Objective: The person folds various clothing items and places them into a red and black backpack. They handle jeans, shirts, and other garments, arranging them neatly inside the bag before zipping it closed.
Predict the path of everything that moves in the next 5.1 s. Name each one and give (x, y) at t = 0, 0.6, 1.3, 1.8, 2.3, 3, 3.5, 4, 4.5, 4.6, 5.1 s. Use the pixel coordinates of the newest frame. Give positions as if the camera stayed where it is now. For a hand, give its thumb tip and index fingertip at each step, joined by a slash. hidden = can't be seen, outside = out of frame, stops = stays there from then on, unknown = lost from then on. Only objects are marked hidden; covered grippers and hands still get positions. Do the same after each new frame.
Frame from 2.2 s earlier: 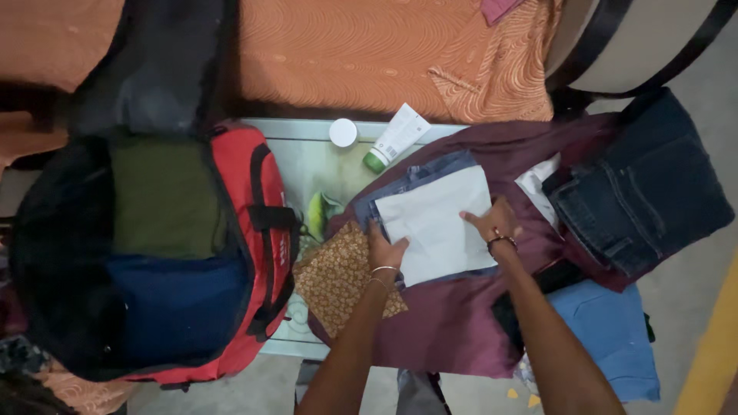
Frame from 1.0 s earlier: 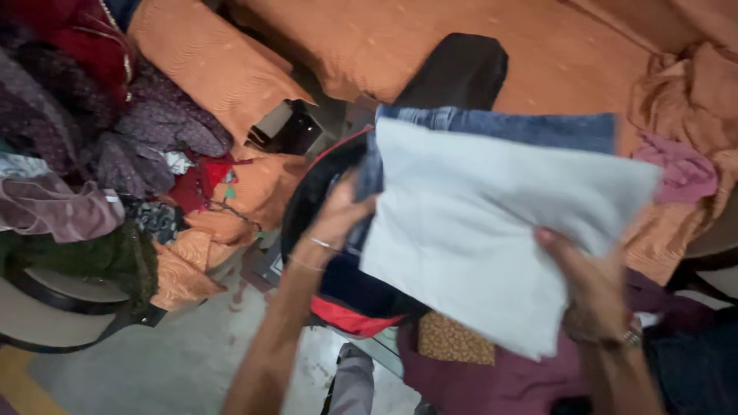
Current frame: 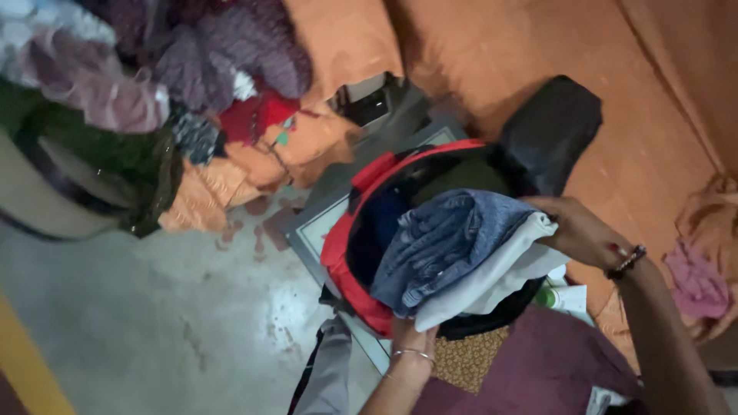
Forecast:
folded pale garment and blue jeans stack: (464, 256) (421, 261) (424, 226) (431, 229) (425, 230) (429, 228) (426, 238) (430, 230) (423, 232) (429, 236) (423, 240)
left hand: (419, 298)/(412, 287) (447, 313)/(435, 308) (389, 321)/(386, 318) (370, 280)/(367, 280) (343, 218)/(339, 224) (425, 218)/(420, 198) (409, 206)/(397, 190) (417, 219)/(411, 191) (412, 221)/(406, 190) (416, 222)/(409, 188) (549, 366)/(556, 358)
right hand: (523, 237)/(506, 208) (414, 213)/(392, 198) (402, 298)/(397, 245) (411, 281)/(405, 252) (377, 241)/(358, 208) (434, 237)/(461, 209) (446, 234)/(474, 216) (437, 238)/(436, 210) (439, 237)/(437, 207) (445, 242)/(446, 211) (523, 350)/(540, 339)

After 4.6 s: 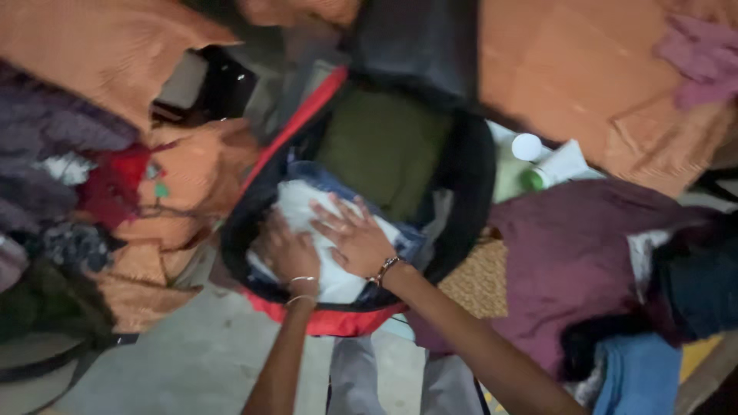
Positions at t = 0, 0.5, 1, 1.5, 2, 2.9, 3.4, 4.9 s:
folded brown patterned and white clothes: (475, 280) (467, 282) (431, 275) (489, 310) (422, 253) (392, 159) (397, 159) (373, 189)
left hand: (305, 233)/(273, 207) (504, 300)/(509, 287) (457, 262)/(432, 247) (521, 356)/(499, 315) (407, 296)/(403, 257) (351, 187)/(354, 184) (391, 161)/(394, 121) outside
right hand: (335, 247)/(315, 217) (492, 271)/(506, 249) (467, 288)/(470, 267) (549, 343)/(557, 326) (438, 291)/(476, 235) (355, 202)/(359, 158) (401, 167)/(417, 131) outside

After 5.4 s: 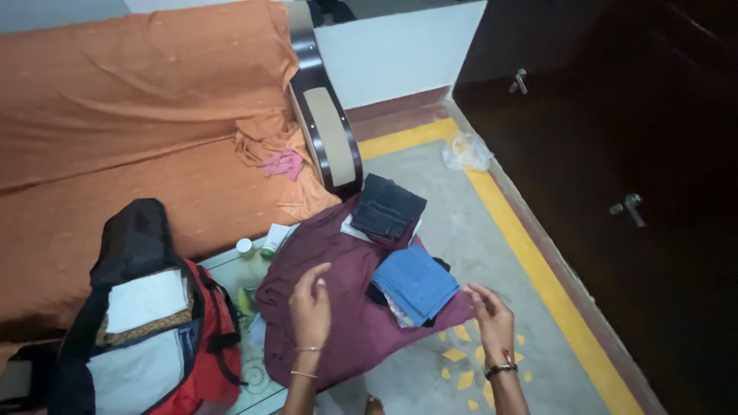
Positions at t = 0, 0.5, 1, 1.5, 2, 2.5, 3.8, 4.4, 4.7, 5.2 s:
folded blue buttoned garment stack: (415, 285) (415, 285) (415, 285) (425, 273) (421, 277) (426, 270) (259, 402) (204, 352) (172, 295) (199, 289)
left hand: (320, 281)/(324, 267) (341, 257)/(349, 248) (384, 277)/(388, 274) (457, 290)/(450, 268) (462, 286)/(450, 260) (462, 289)/(446, 259) outside (154, 382)/(135, 384) (160, 334)/(157, 338) (195, 312)/(188, 321)
right hand: (473, 294)/(469, 285) (468, 282)/(465, 273) (485, 303)/(483, 297) (466, 280)/(470, 282) (455, 279)/(460, 274) (449, 263)/(449, 268) (291, 365)/(293, 367) (224, 321)/(231, 315) (174, 261)/(166, 247) (205, 260)/(193, 250)

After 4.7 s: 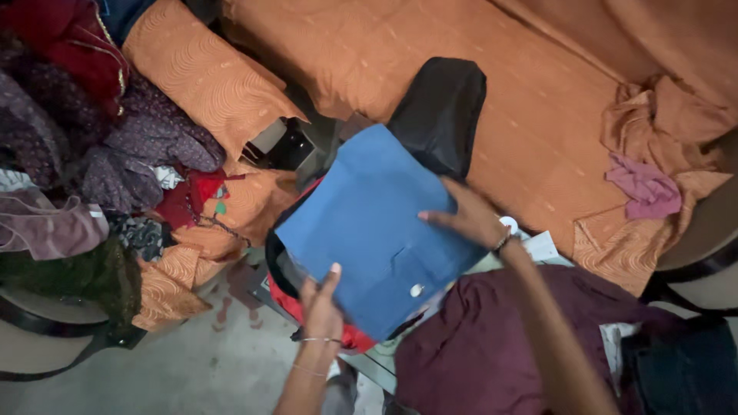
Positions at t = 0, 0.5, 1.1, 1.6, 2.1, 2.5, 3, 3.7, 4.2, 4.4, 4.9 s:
folded blue buttoned garment stack: (378, 231) (391, 206) (395, 187) (403, 211) (401, 208) (399, 220) (409, 210) stops
folded dark blue jeans with maroon garment: (683, 369) (683, 369) (683, 369) (683, 369) (683, 369) (683, 369) (683, 369) (683, 369) (683, 369) (711, 400) (692, 384)
left hand: (335, 267)/(328, 252) (370, 237)/(357, 229) (351, 169)/(346, 154) (358, 158)/(357, 148) (391, 221)/(395, 194) (390, 232)/(395, 204) (462, 248)/(471, 224) (588, 387)/(593, 375) (618, 375)/(602, 369) (637, 362)/(613, 345) (624, 365)/(603, 365)
right hand: (422, 219)/(428, 181) (424, 188)/(426, 162) (368, 169)/(379, 138) (373, 181)/(378, 160) (424, 214)/(444, 192) (425, 221)/(448, 199) (509, 303)/(534, 281) outside outside outside outside

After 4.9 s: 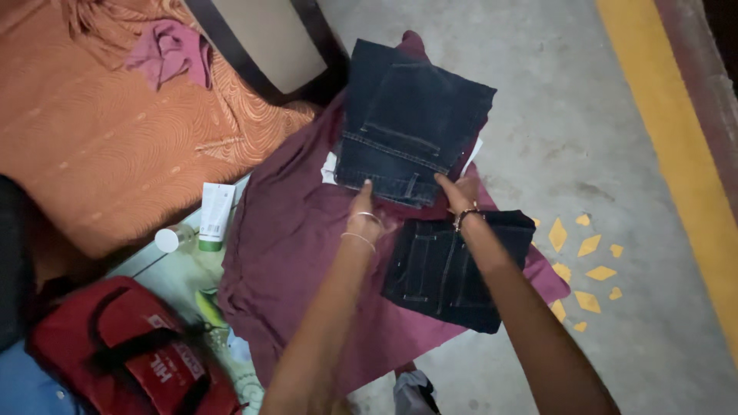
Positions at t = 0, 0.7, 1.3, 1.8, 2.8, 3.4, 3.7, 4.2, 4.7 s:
folded dark blue jeans with maroon garment: (412, 124) (414, 119) (405, 117) (209, 252) outside outside outside outside outside
left hand: (369, 181)/(375, 189) (389, 164)/(369, 174) (387, 142)/(376, 143) (180, 308)/(164, 274) outside outside outside outside outside
right hand: (435, 177)/(450, 175) (444, 171)/(457, 162) (441, 146)/(438, 148) (369, 225)/(355, 237) outside outside outside outside outside

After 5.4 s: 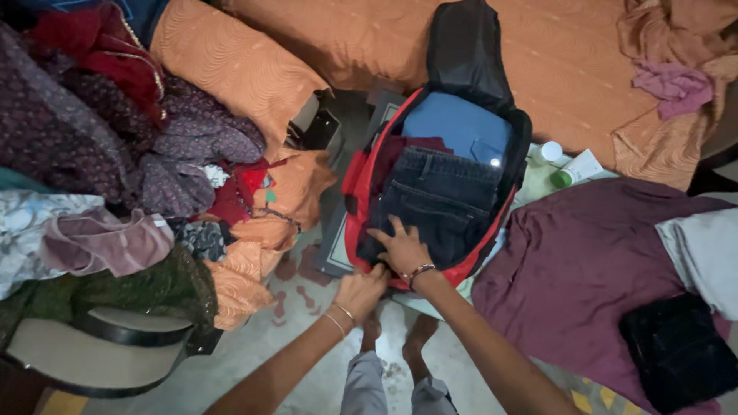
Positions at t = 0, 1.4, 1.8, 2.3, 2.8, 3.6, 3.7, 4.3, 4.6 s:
folded dark blue jeans with maroon garment: (432, 207) (425, 212) (419, 210) (432, 211) (430, 216) (424, 223) (423, 223) (369, 197) (369, 197)
left hand: (374, 283)/(378, 275) (398, 228)/(362, 195) (386, 226)/(360, 198) (432, 190)/(419, 157) (434, 170)/(431, 151) (430, 174)/(428, 155) (432, 170)/(429, 152) (491, 198)/(501, 189) (579, 252)/(586, 245)
right hand: (383, 261)/(370, 233) (434, 228)/(485, 222) (432, 232)/(477, 227) (450, 188)/(480, 165) (447, 166)/(456, 163) (444, 169)/(454, 165) (444, 166)/(454, 163) (565, 261)/(596, 253) (616, 323)/(646, 326)

